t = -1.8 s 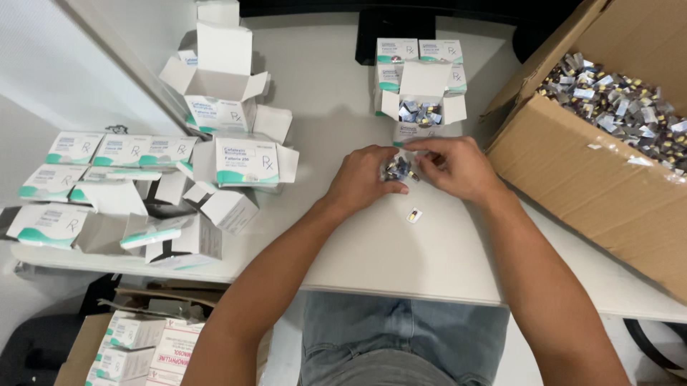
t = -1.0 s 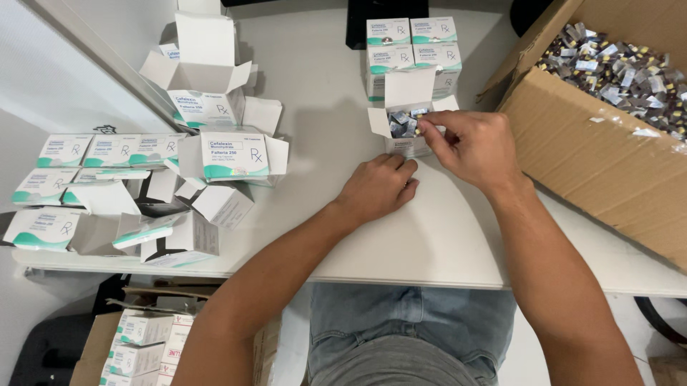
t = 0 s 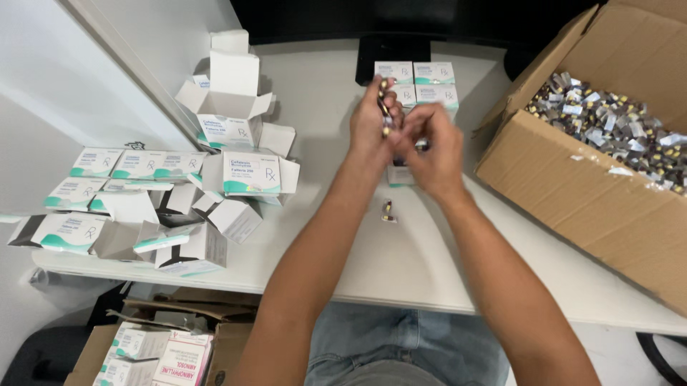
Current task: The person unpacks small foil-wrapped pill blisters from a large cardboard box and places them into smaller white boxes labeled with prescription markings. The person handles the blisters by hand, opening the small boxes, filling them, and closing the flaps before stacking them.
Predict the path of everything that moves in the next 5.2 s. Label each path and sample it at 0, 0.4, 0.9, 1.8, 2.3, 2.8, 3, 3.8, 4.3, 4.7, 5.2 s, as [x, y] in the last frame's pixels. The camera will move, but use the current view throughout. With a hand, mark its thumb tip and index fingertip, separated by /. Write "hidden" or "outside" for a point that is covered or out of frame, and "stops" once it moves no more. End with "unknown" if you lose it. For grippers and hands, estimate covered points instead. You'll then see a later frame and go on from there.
small white and teal medicine box: [406, 166] [410, 152] [412, 147] stops
handful of foil pill blisters: [384, 108] [371, 116] [382, 122] [369, 120] [357, 114] stops
single foil pill blister: [388, 207] [388, 207] [388, 207] [388, 207] [388, 207] [391, 209] [403, 171] hidden hidden hidden hidden
left hand: [380, 74]/[392, 82] [361, 86]/[372, 94] [374, 91]/[386, 101] [359, 94]/[370, 99] [348, 93]/[354, 98] stops
right hand: [395, 129]/[408, 117] [413, 129]/[419, 120] [389, 150]/[392, 137] [408, 195]/[406, 182] [396, 210]/[390, 190] [392, 214]/[391, 205] [406, 178]/[403, 165] [414, 180]/[407, 171] [372, 200]/[363, 188] [375, 196]/[369, 186] [437, 147]/[420, 137]

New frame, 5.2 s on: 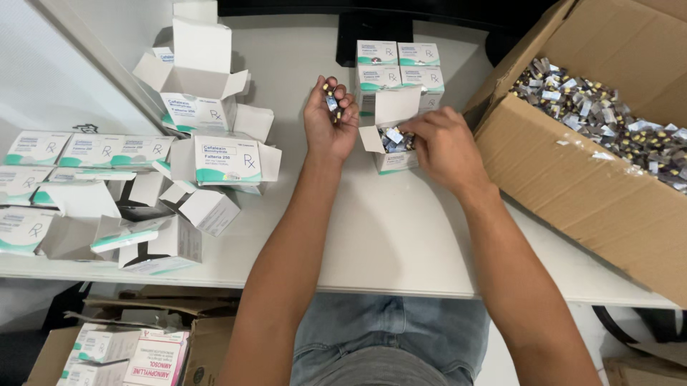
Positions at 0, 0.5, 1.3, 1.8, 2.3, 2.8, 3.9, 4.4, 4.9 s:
small white and teal medicine box: [397, 139] [398, 140] [403, 136] [411, 150] [405, 139] [406, 136] [406, 136] [402, 141] [398, 137]
handful of foil pill blisters: [332, 103] [332, 111] [332, 106] [395, 119] [357, 121] [329, 123] [389, 134] hidden hidden
left hand: [320, 77]/[330, 87] [323, 85]/[332, 94] [323, 79]/[333, 89] [419, 105]/[414, 118] [393, 94]/[393, 108] [306, 96]/[325, 104] [381, 87]/[391, 109] [360, 81]/[373, 110] [343, 88]/[356, 115]
right hand: [420, 137]/[403, 127] [436, 146]/[408, 133] [401, 159]/[400, 139] [420, 132]/[425, 113] [426, 128]/[427, 119] [353, 214]/[341, 206] [400, 148]/[405, 137] [415, 148]/[418, 131] [407, 154]/[406, 140]

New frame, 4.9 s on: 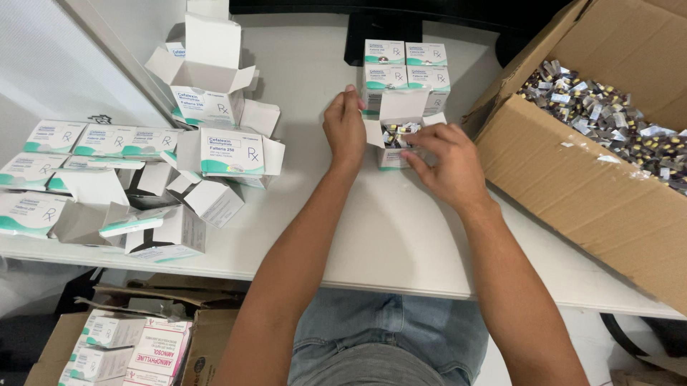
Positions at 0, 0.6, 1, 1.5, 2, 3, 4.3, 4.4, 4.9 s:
small white and teal medicine box: [401, 136] [406, 139] [423, 126] [409, 138] [408, 135] [408, 135] [404, 137] stops
left hand: [350, 87]/[361, 114] [332, 79]/[353, 98] [363, 83]/[397, 104] [348, 82]/[380, 97] [358, 84]/[387, 100] [390, 96]/[419, 105] [400, 140]/[374, 93] [399, 133]/[373, 89] [397, 126]/[376, 101]
right hand: [410, 153]/[409, 138] [431, 136]/[437, 113] [387, 157]/[386, 137] [413, 142]/[421, 116] [401, 148]/[405, 138] [401, 147]/[405, 122] [430, 148]/[417, 128] [428, 151]/[415, 135] [428, 143]/[419, 129]

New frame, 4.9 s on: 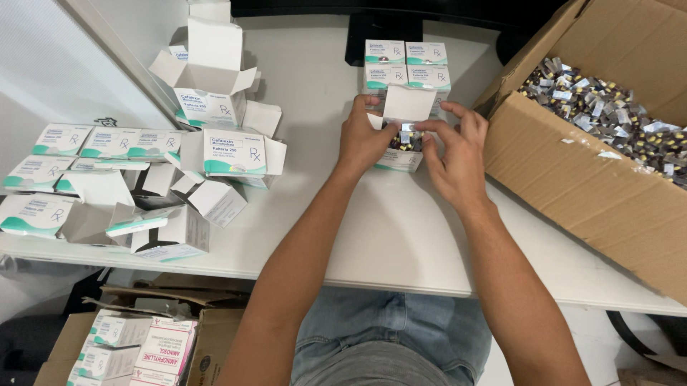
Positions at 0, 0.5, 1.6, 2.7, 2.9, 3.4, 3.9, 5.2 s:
left hand: [397, 125]/[375, 100] [404, 134]/[383, 109] [396, 128]/[381, 106] [394, 117]/[382, 106] [388, 111]/[375, 105] [382, 98]/[382, 109] [403, 127]/[395, 109] [403, 137]/[403, 125]
right hand: [427, 141]/[418, 127] [417, 139]/[413, 134] [418, 135]/[412, 133] [434, 138]/[437, 116] [420, 159]/[451, 106] [404, 154]/[454, 104] [419, 144]/[426, 123] [432, 135]/[433, 125]

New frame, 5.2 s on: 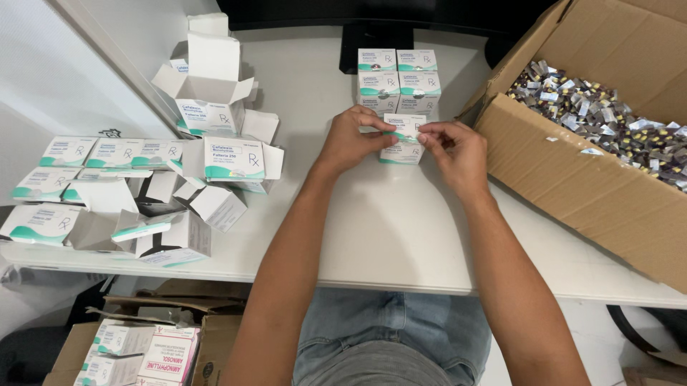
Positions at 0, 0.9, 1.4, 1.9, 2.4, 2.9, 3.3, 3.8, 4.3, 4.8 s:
small white and teal medicine box: [404, 137] [320, 82] [347, 64] [337, 73] stops
small white and teal medicine box: [234, 161] [234, 161] [234, 161] [234, 161] [303, 136] [386, 149] [375, 158] [380, 150] [381, 160] [378, 171]
left hand: [394, 141]/[393, 129] [330, 95]/[331, 72] [341, 80]/[344, 46] [306, 193]/[301, 148] [283, 154]/[280, 116] [377, 134]/[375, 128] [356, 144]/[354, 132] [359, 154]/[360, 133] [361, 157]/[360, 140] [360, 156]/[360, 149]
right hand: [421, 138]/[422, 129] [407, 157]/[407, 141] [406, 167]/[403, 152] [394, 180]/[391, 164] [398, 172]/[398, 151] [416, 146]/[427, 128] [403, 157]/[404, 148] [403, 163]/[397, 134] [404, 160]/[399, 138] [405, 159]/[398, 151]

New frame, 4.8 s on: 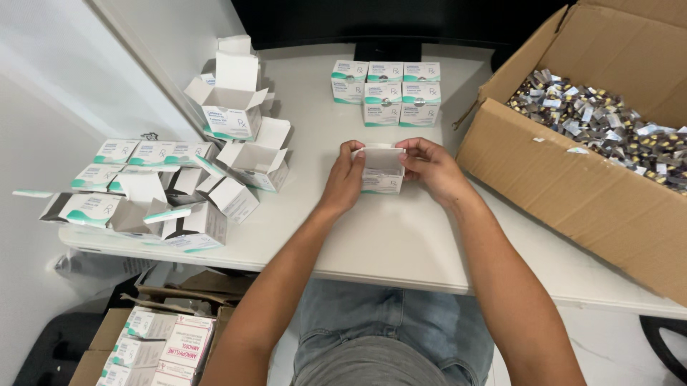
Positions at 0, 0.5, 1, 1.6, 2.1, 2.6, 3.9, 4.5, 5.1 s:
small white and teal medicine box: [381, 170] [383, 173] [379, 156] stops
large handful of foil pill blisters: hidden hidden hidden hidden [597, 132] [601, 149] [615, 123] [568, 91] [462, 143]
left hand: [361, 154]/[362, 149] [368, 155]/[368, 152] [354, 146]/[348, 128] [521, 121]/[530, 81] [578, 157]/[581, 104] [562, 178]/[583, 130] [596, 148]/[602, 115] [546, 126]/[550, 95] [451, 179]/[455, 165]
right hand: [403, 157]/[397, 150] [402, 153]/[395, 152] [411, 136]/[407, 132] [634, 124]/[654, 98] [618, 142]/[634, 129] [602, 184]/[612, 138] [612, 148]/[625, 115] [565, 131]/[570, 111] [462, 184]/[468, 167]

